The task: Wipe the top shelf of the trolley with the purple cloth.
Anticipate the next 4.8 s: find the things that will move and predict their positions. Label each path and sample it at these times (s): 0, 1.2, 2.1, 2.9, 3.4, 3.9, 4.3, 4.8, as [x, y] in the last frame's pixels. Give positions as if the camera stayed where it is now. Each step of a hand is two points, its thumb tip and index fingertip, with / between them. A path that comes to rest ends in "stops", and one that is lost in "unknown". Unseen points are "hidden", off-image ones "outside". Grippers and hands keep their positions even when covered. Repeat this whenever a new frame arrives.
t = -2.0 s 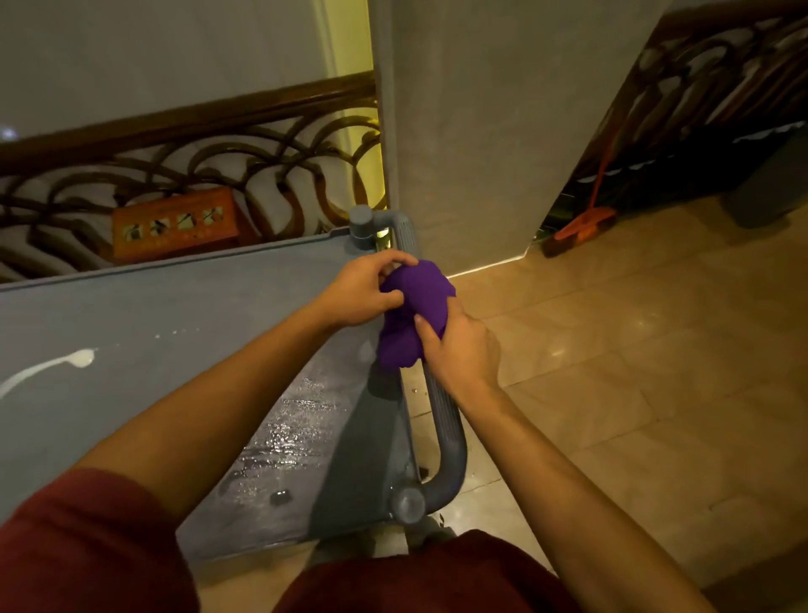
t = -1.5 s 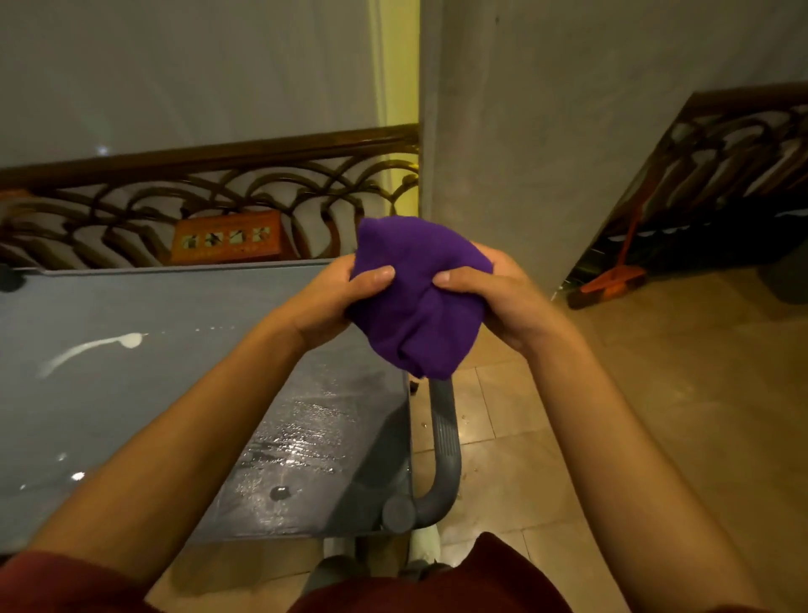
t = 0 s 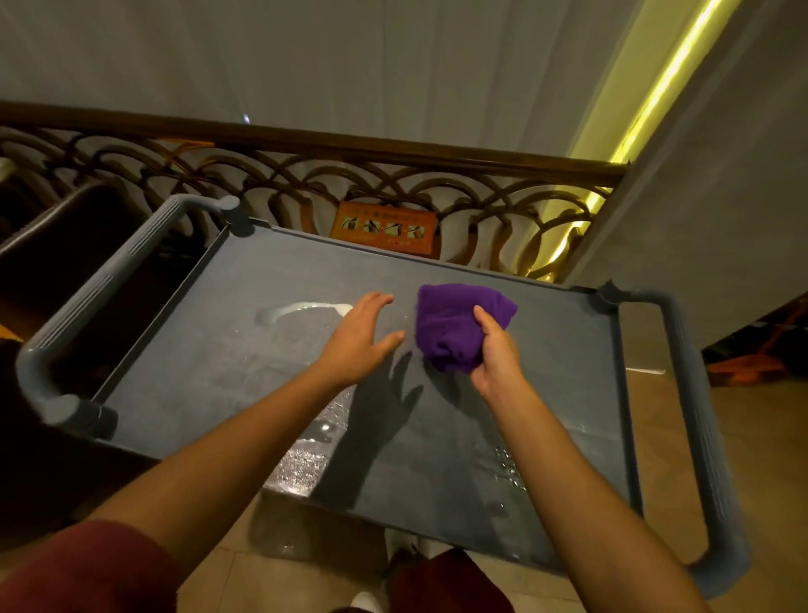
purple cloth: [457, 324] [336, 290] [286, 285] [238, 358] [289, 324] [227, 278] [198, 376] [233, 423]
left hand: [403, 332]/[391, 297] [220, 376]/[200, 317] [196, 390]/[174, 324] [198, 402]/[172, 329] [203, 407]/[169, 347] [194, 423]/[140, 390] [190, 461]/[148, 392] [176, 429]/[166, 407]
right hand: [469, 306]/[474, 312] [337, 319]/[344, 283] [307, 290]/[307, 264] [252, 399]/[228, 367] [304, 307]/[302, 309] [219, 313]/[218, 285] [205, 418]/[186, 385] [224, 453]/[237, 413]

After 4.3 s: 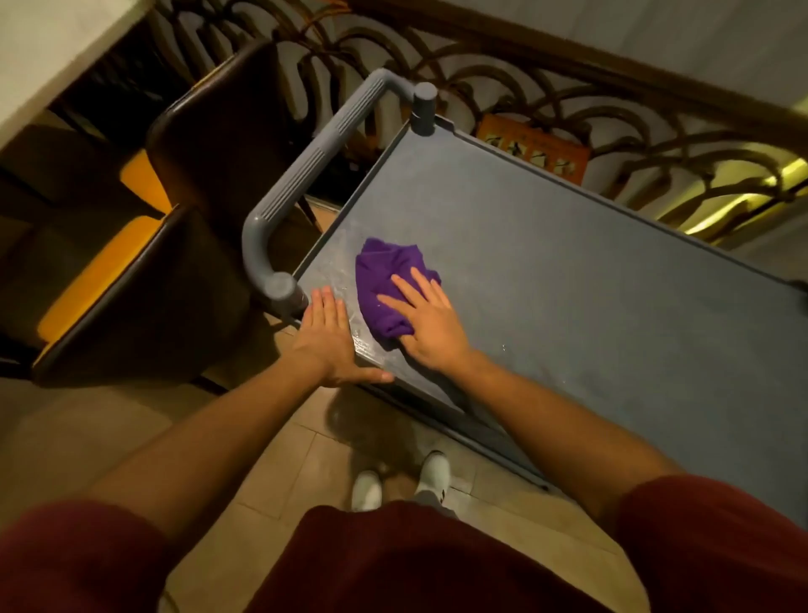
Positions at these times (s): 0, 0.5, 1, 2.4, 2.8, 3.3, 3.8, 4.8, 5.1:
purple cloth: [391, 288] [440, 348] [449, 356] [691, 466] [608, 412] [795, 524] outside outside [754, 491]
left hand: [393, 373]/[342, 292] [381, 338]/[358, 311] [405, 327]/[386, 295] [506, 367]/[481, 325] [535, 372]/[509, 333] [541, 378]/[518, 341] [647, 461]/[632, 400] [594, 455]/[541, 364] [599, 455]/[540, 365]
right hand: [393, 331]/[379, 294] [437, 376]/[437, 337] [436, 336]/[444, 329] [706, 440]/[715, 433] [599, 400]/[616, 380] outside [775, 533]/outside [772, 491]/[798, 464] [716, 502]/[703, 481]

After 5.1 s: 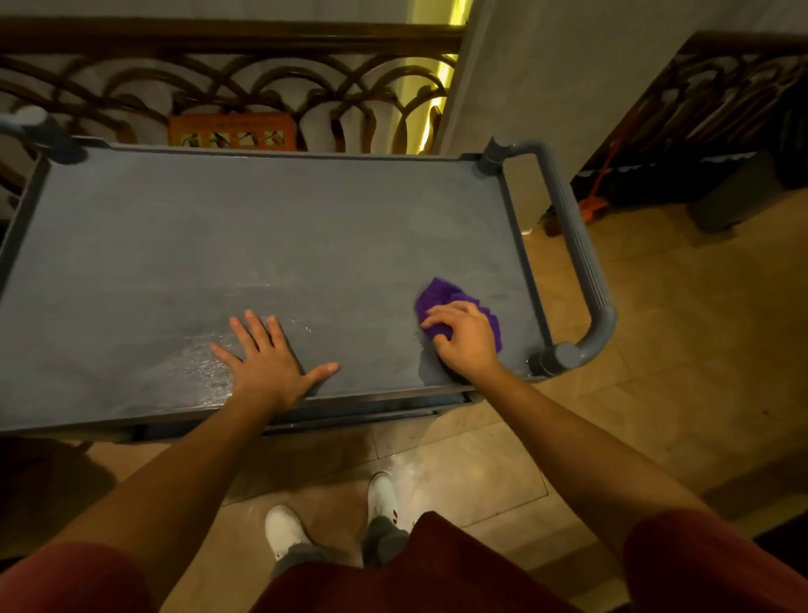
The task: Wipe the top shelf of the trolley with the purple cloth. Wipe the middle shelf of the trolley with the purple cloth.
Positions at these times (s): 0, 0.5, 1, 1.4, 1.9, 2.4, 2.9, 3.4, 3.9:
purple cloth: [454, 313] [438, 375] [343, 333] [282, 362] [287, 447] [314, 508] [360, 490] [357, 426] [360, 401]
left hand: [337, 360]/[267, 317] [336, 358]/[267, 319] [275, 289]/[287, 295] [259, 329]/[257, 303] [260, 406]/[270, 389] [250, 482]/[246, 468] [285, 466]/[286, 427] [325, 423]/[329, 387] [314, 395]/[315, 369]
right hand: [439, 338]/[426, 328] [437, 363]/[419, 379] [372, 295]/[348, 295] [300, 342]/[300, 314] [306, 462]/[284, 411] [332, 517]/[327, 479] [359, 495]/[369, 471] [359, 427]/[362, 411] [366, 401]/[363, 389]

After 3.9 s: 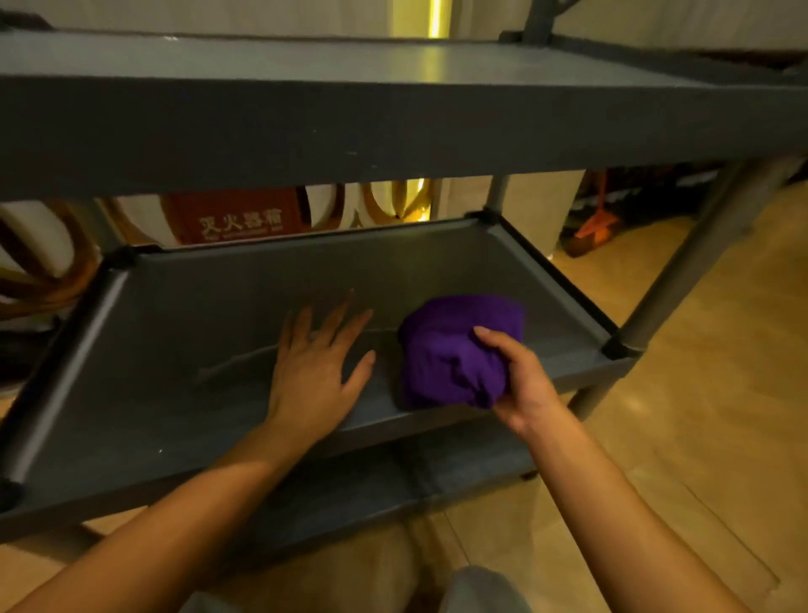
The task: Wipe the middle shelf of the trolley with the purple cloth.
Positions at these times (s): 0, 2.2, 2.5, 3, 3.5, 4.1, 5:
purple cloth: [457, 349] [438, 239] [449, 241] [317, 243] [304, 242] [113, 292] [163, 379]
left hand: [370, 357]/[363, 315] [206, 385]/[147, 339] [212, 386]/[160, 344] [217, 388]/[163, 343] [214, 389]/[161, 344] [205, 397]/[148, 354] [197, 442]/[101, 408]
right hand: [469, 337]/[456, 327] [441, 221]/[438, 233] [460, 232]/[470, 224] [297, 263]/[311, 244] [300, 256]/[308, 236] [86, 315]/[100, 308] [119, 401]/[127, 364]

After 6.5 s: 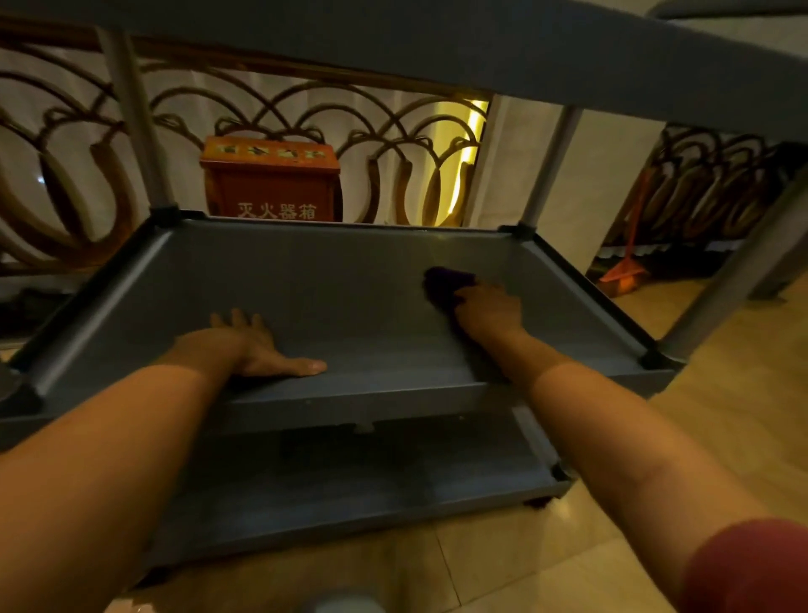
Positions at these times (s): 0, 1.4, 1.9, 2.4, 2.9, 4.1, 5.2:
purple cloth: [452, 292] [547, 312] [491, 343] [583, 336] [338, 333] [205, 351] [299, 447]
left hand: [324, 365]/[259, 319] [428, 357]/[376, 307] [442, 357]/[378, 308] [318, 389]/[280, 325] [315, 387]/[275, 328] [178, 457]/[88, 355] [130, 528]/[131, 447]
right hand: [461, 301]/[458, 300] [540, 302]/[535, 292] [477, 344]/[473, 330] [565, 325]/[588, 313] [329, 362]/[326, 332] [168, 369]/[149, 330] [311, 487]/[299, 447]

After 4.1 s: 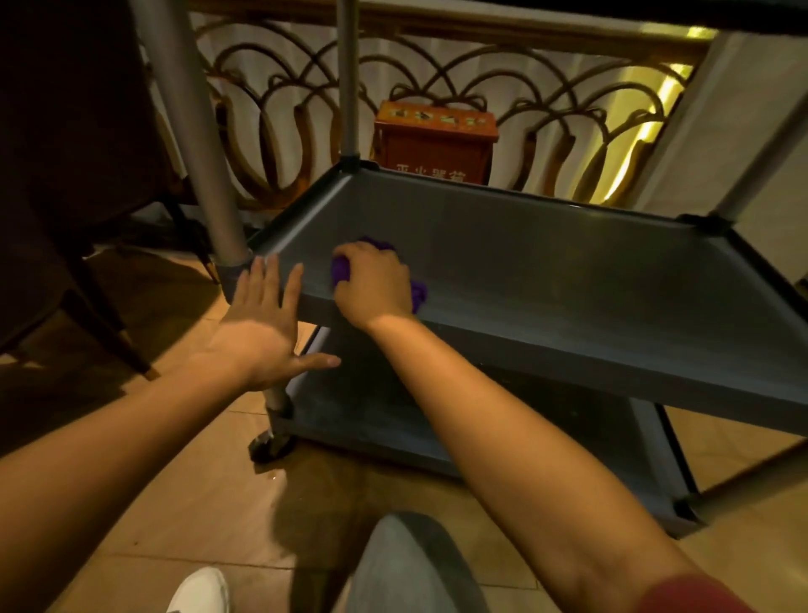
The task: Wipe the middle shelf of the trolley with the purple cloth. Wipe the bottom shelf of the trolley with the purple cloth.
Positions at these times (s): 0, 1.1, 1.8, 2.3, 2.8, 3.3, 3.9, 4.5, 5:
purple cloth: [374, 274] [431, 377] [461, 421] [420, 414] [402, 403] [369, 322] [331, 326] [403, 330] [373, 340]
left hand: [343, 352]/[296, 258] [299, 397]/[310, 336] [346, 430]/[353, 387] [345, 425]/[349, 390] [351, 406]/[341, 373] [358, 392]/[341, 358] [370, 391]/[348, 359] [370, 392]/[343, 362] [383, 414]/[347, 371]
right hand: [346, 282]/[337, 248] [434, 415]/[432, 376] [454, 426]/[470, 400] [416, 422]/[427, 397] [404, 402]/[414, 383] [370, 315]/[377, 302] [322, 328]/[324, 305] [407, 349]/[402, 337] [367, 359]/[363, 342]

